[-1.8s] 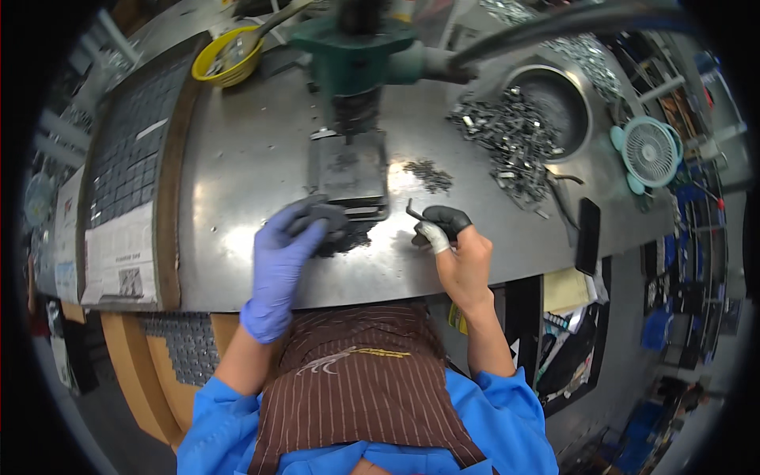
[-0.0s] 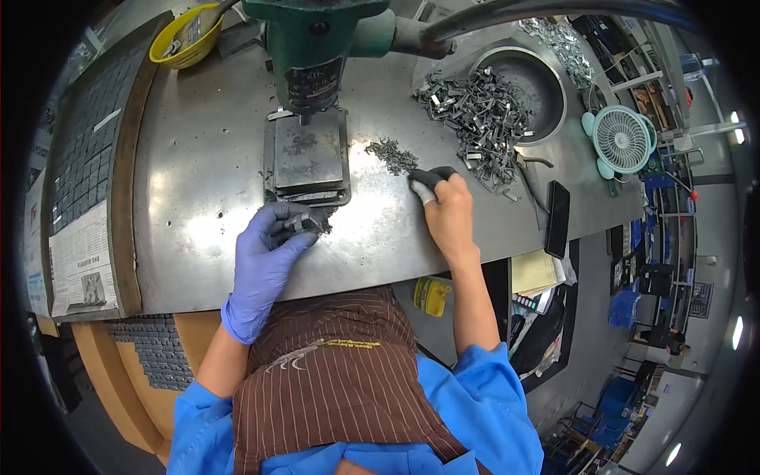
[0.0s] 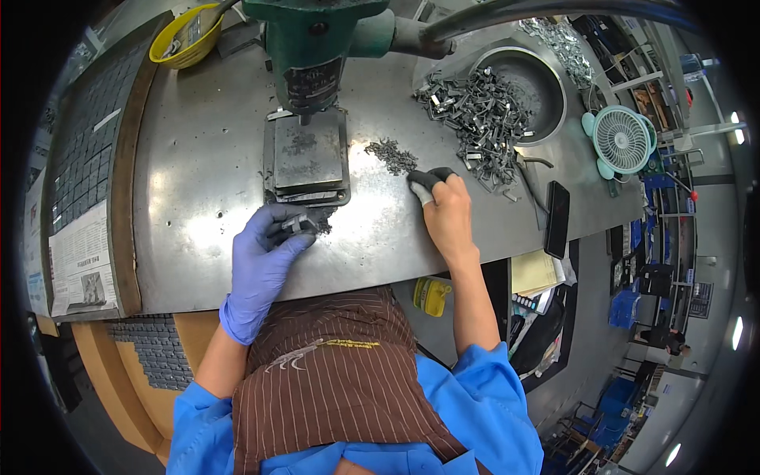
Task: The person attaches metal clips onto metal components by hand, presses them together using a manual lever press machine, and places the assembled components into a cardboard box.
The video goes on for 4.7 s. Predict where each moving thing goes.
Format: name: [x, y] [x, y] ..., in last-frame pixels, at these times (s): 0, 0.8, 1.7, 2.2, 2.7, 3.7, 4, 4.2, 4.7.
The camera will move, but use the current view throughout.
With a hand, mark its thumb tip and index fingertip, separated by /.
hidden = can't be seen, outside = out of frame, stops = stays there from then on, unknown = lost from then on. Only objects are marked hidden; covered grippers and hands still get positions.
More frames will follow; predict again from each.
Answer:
press lever with red knob: [570, 7] [570, 7] [570, 7] [570, 7] [570, 7] [531, 114] [584, 13] stops
gray metal block component: [304, 224] [282, 167] [306, 163] [304, 164] [306, 151] [309, 142] [276, 158] [256, 164] [292, 155]
small metal clip: [298, 224] [286, 163] [310, 159] [314, 161] [315, 146] [319, 137] [283, 154] [258, 162] hidden
left hand: [306, 237]/[298, 209] [289, 176]/[286, 153] [310, 177]/[303, 148] [311, 176]/[302, 148] [318, 164]/[308, 137] [323, 154]/[314, 125] [283, 173]/[281, 146] [267, 173]/[268, 146] [300, 162]/[291, 136]
right hand: [421, 187]/[421, 177] [419, 200]/[420, 201] [335, 150]/[339, 142] [345, 156]/[345, 147] [355, 140]/[352, 122] [690, 352]/[648, 331] [440, 158]/[432, 137] [443, 200]/[433, 185] [428, 203]/[433, 194]

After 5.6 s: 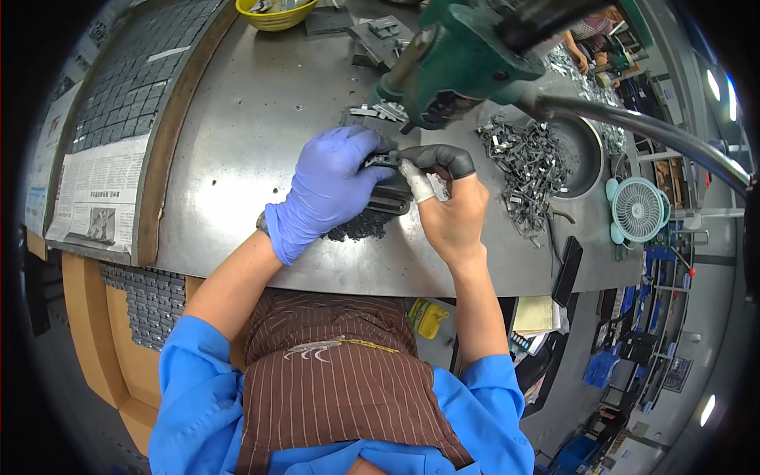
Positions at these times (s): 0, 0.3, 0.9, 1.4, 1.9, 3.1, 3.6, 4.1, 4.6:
press lever with red knob: [653, 128] [653, 128] [653, 128] [595, 177] [614, 174] [621, 133] stops
gray metal block component: [382, 160] [382, 161] [383, 144] [394, 130] [382, 142] [316, 168] stops
gray metal block component: hidden hidden hidden hidden hidden hidden [136, 105] [149, 120] [373, 217]
small metal clip: hidden hidden hidden hidden hidden hidden hidden [452, 220] [381, 236]
left hand: [385, 170]/[380, 149] [386, 171]/[383, 150] [389, 156]/[384, 127] [400, 145]/[393, 119] [387, 153]/[387, 123] [260, 191]/[264, 175] [152, 119]/[143, 113] [147, 120]/[151, 104] [367, 223]/[368, 192]
right hand: [407, 170]/[420, 162] [407, 171]/[424, 165] [429, 169]/[453, 151] [674, 367]/[653, 363] [701, 348]/[697, 304] [510, 243]/[518, 241] [503, 240]/[512, 239] [458, 227]/[465, 215] [392, 251]/[393, 232]

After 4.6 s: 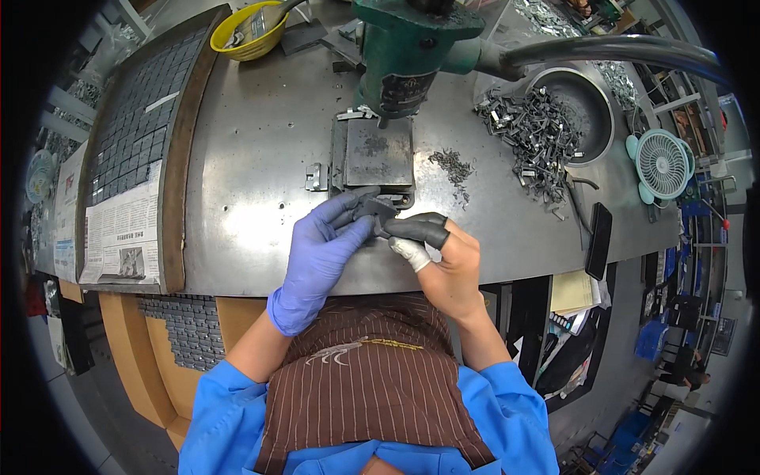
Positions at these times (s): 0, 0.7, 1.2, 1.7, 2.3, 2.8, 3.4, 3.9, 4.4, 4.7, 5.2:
press lever with red knob: [623, 49] [623, 49] [623, 49] [623, 49] [623, 49] [623, 49] [623, 49] [623, 49] [623, 49] [646, 59] [541, 156]
gray metal block component: [375, 214] hidden hidden hidden [373, 215] [351, 171] [379, 163] [385, 166] [377, 151] [379, 141] [375, 140]
small metal clip: [382, 232] hidden hidden hidden hidden [358, 167] [383, 160] [388, 164] [382, 148] [383, 138] [381, 137]
left hand: [369, 221]/[368, 191] [349, 207]/[358, 189] [339, 185]/[343, 171] [347, 206]/[354, 190] [374, 221]/[371, 198] [355, 177]/[356, 153] [385, 176]/[377, 150] [389, 180]/[384, 145] [383, 168]/[375, 144] [382, 155]/[377, 128] [382, 151]/[375, 124]
right hand: [396, 245]/[392, 226] [371, 227]/[387, 229] [374, 219]/[390, 221] [370, 231]/[380, 221] [472, 219]/[476, 212] [465, 214]/[467, 216] [409, 163]/[414, 147] [408, 161]/[424, 146] [410, 158]/[411, 139] unknown

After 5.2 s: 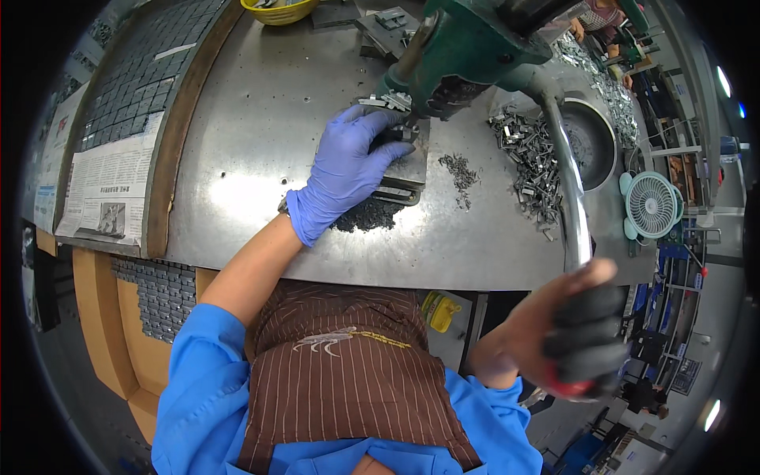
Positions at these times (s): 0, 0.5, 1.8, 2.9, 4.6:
press lever with red knob: [571, 190] [664, 114] stops
gray metal block component: [398, 134] [382, 141] [396, 158] [401, 151] [307, 157]
small metal clip: [405, 133] [385, 139] hidden hidden hidden
left hand: [403, 147]/[401, 118] [380, 154]/[383, 129] [397, 168]/[396, 144] [400, 159]/[403, 133] [305, 175]/[320, 136]
right hand: [599, 385]/[566, 367] [626, 199]/[616, 158] [434, 175]/[450, 161] [435, 167]/[440, 146] [584, 235]/[581, 222]

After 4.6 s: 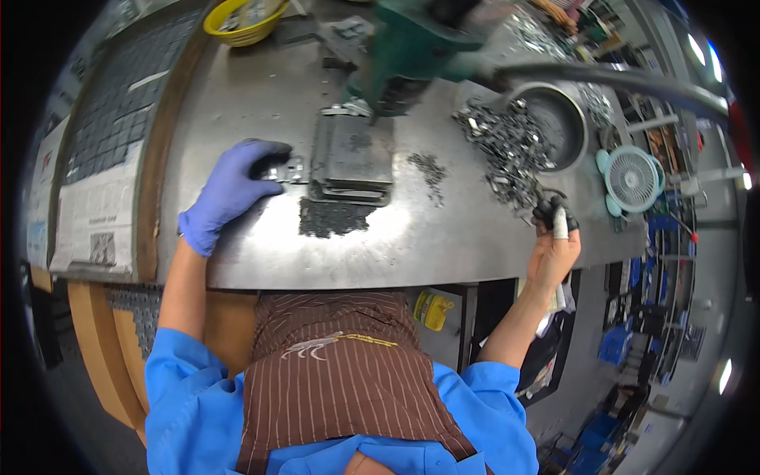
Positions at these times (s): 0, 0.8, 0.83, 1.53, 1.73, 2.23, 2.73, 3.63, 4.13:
gray metal block component: hidden hidden hidden [114, 149] [107, 162] [233, 167] [351, 218] [337, 214] [321, 206]
small metal clip: hidden hidden hidden hidden hidden [417, 200] [345, 233] [341, 216] [320, 205]
left hand: [276, 189]/[286, 149] [258, 209]/[260, 187] [249, 205]/[249, 188] [119, 156]/[114, 150] [112, 173]/[108, 161] [238, 170]/[231, 147] [345, 232]/[344, 196] [341, 225]/[339, 200] [329, 221]/[326, 197]
right hand: [559, 212]/[556, 199] [515, 214]/[521, 212] [512, 216]/[522, 215] [497, 222]/[501, 218] [506, 222]/[511, 218] [424, 213]/[423, 204] [359, 245]/[360, 233] [357, 228]/[369, 210] [441, 212]/[440, 203]

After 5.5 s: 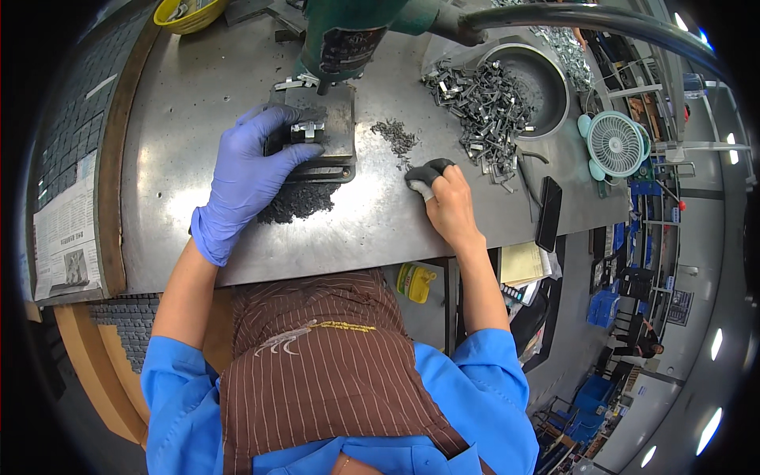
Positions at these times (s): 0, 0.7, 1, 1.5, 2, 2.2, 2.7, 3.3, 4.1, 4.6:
press lever with red knob: [600, 19] [600, 19] [600, 19] [600, 19] [553, 95] [510, 114] [611, 26] stops
gray metal block component: [308, 132] [316, 136] [320, 136] [317, 119] [322, 107] [319, 103] [274, 143] [302, 133] [303, 127] [312, 133]
small metal clip: [308, 128] [322, 132] [325, 134] [322, 115] [328, 104] [325, 100] [276, 141] hidden hidden hidden
left hand: [313, 151]/[299, 122] [321, 151]/[313, 120] [320, 153]/[316, 117] [319, 134]/[311, 106] [325, 121]/[317, 92] [323, 122]/[315, 94] [281, 159]/[279, 131] [308, 143]/[299, 113] [307, 142]/[296, 111] [314, 142]/[306, 122]
right hand: [428, 190]/[420, 182] [350, 130]/[352, 114] [348, 133]/[351, 113] [383, 109]/[393, 89] [695, 297]/[654, 315] [608, 328]/[538, 326] [438, 140]/[440, 132] [425, 148]/[435, 148] [423, 141]/[429, 139] [344, 138]/[347, 124]

